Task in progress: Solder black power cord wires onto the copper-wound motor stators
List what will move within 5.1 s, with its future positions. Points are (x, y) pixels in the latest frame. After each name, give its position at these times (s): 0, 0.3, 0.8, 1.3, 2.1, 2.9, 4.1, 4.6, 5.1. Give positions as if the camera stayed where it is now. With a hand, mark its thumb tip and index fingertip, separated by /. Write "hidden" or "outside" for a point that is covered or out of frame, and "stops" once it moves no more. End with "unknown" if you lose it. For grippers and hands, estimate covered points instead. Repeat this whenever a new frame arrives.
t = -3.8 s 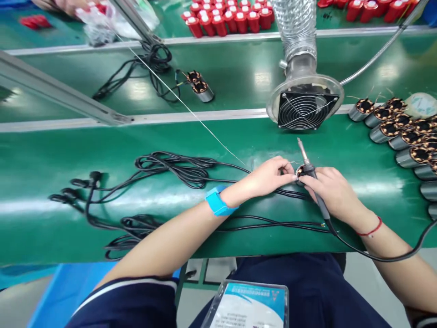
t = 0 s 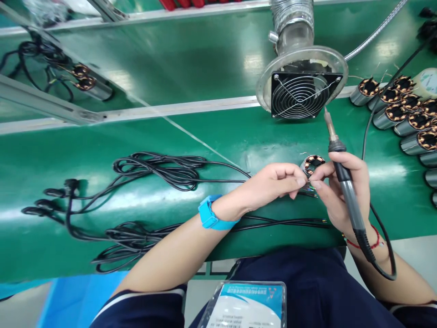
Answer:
soldering iron: (345, 178) (352, 180) (333, 193) (328, 190) (329, 185) (323, 169) (345, 195) (340, 194) (334, 192)
copper-wound motor stator: (314, 168) (314, 168) (314, 168) (314, 168) (314, 168) (308, 167) (301, 167) stops
left hand: (262, 180)/(257, 189) (246, 159)/(245, 165) (241, 154)/(242, 160) (239, 153)/(242, 159) (241, 152)/(243, 159) (244, 152)/(244, 156) (243, 165)/(245, 171) (242, 163)/(243, 170) (244, 161)/(244, 169)
right hand: (264, 181)/(281, 154) (284, 169)/(292, 145) (279, 189)/(280, 178) (278, 187)/(279, 176) (277, 184)/(288, 165) (260, 163)/(265, 137) (288, 187)/(296, 168) unknown

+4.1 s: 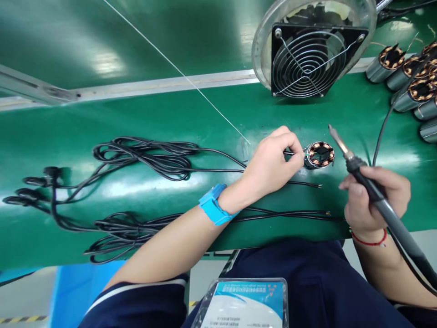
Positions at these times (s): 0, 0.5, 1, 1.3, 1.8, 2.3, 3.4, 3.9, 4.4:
soldering iron: (372, 191) (366, 189) (360, 187) (356, 186) (347, 174) (353, 173) (365, 216) (359, 215) hidden
black power cord: (130, 149) (134, 151) (133, 151) (133, 152) (130, 152) (129, 152) (139, 155) stops
left hand: (246, 153)/(248, 160) (245, 151)/(247, 159) (247, 149)/(247, 158) (247, 149)/(248, 158) (250, 148)/(252, 157) (256, 156)/(263, 159) (247, 154)/(250, 160) stops

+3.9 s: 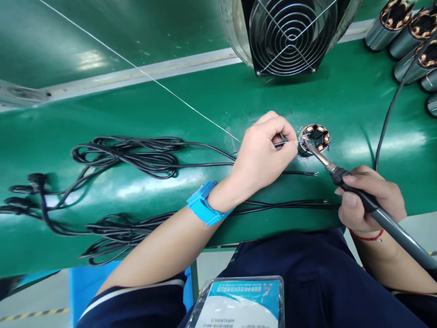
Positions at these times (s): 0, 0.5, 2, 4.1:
soldering iron: (365, 200) hidden (405, 161) (401, 141)
copper-wound motor stator: (314, 139) (314, 139) (314, 139) (247, 87)
left hand: (239, 139)/(243, 146) (239, 139)/(243, 145) (241, 142)/(238, 150) (132, 62)/(148, 72)

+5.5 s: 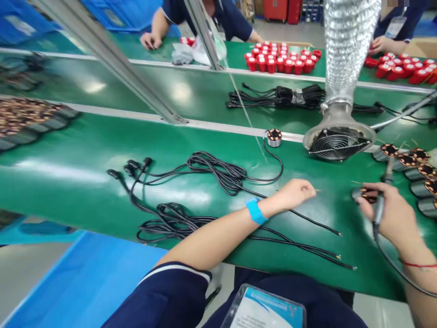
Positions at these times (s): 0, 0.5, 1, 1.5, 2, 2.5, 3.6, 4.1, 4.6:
soldering iron: (382, 193) (347, 218) (343, 219) (345, 214) (349, 222) (368, 220) hidden hidden hidden
copper-wound motor stator: (365, 195) (332, 214) (331, 219) (332, 213) (337, 216) (341, 208) hidden hidden (337, 222)
tied bundle of black power cords: (290, 97) (290, 97) (290, 97) (290, 97) (290, 97) (290, 97) (236, 83) (238, 80) (198, 94)
left hand: (270, 189)/(266, 194) (264, 194)/(264, 198) (277, 200)/(262, 201) (272, 208)/(264, 206) (279, 192)/(269, 200) (283, 206)/(276, 197) (203, 96)/(204, 82) (210, 99)/(210, 83) (250, 165)/(260, 154)
right hand: (308, 196)/(315, 186) (276, 212)/(280, 196) (270, 208)/(278, 192) (273, 205)/(284, 189) (273, 205)/(280, 189) (285, 208)/(297, 194) unknown

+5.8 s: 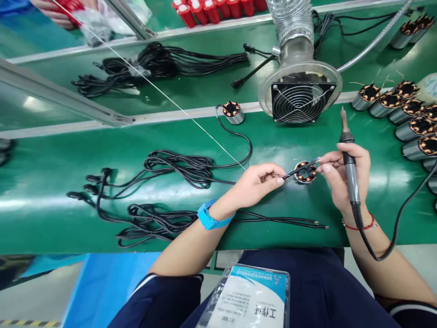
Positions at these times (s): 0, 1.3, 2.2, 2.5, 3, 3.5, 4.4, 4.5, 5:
soldering iron: (350, 169) (342, 202) (337, 165) (339, 172) (341, 175) (331, 184) (322, 193) (322, 193) (320, 183)
black power cord: (195, 174) (250, 202) (199, 163) (197, 164) (196, 163) (193, 166) (187, 167) stops
left hand: (238, 179)/(235, 179) (219, 180)/(226, 183) (237, 166)/(237, 172) (246, 169)/(241, 177) (258, 184)/(254, 189) (240, 160)/(241, 164) stops
right hand: (275, 164)/(291, 147) (261, 175)/(268, 155) (260, 175)/(274, 158) (260, 181)/(275, 161) (262, 181)/(275, 167) (272, 190)/(278, 174) (275, 193)/(276, 186) (275, 192)/(277, 186) (270, 186)/(279, 170)

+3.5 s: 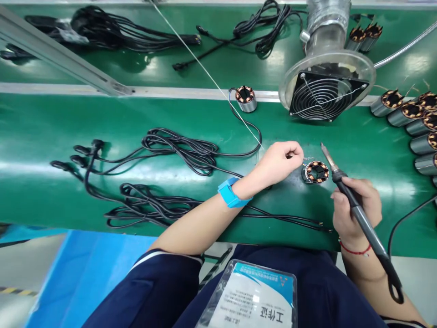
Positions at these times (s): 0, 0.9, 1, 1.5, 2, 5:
soldering iron: (350, 196) (339, 204) (339, 204) (337, 193) (330, 170) hidden
left hand: (250, 158)/(251, 163) (249, 156)/(250, 162) (250, 155)/(251, 161) (250, 156)/(252, 161) (255, 157)/(256, 162) (243, 166)/(246, 171)
right hand: (282, 194)/(292, 178) (286, 197)/(288, 191) (286, 197)/(289, 190) (279, 189)/(293, 174) (267, 177)/(287, 147) unknown

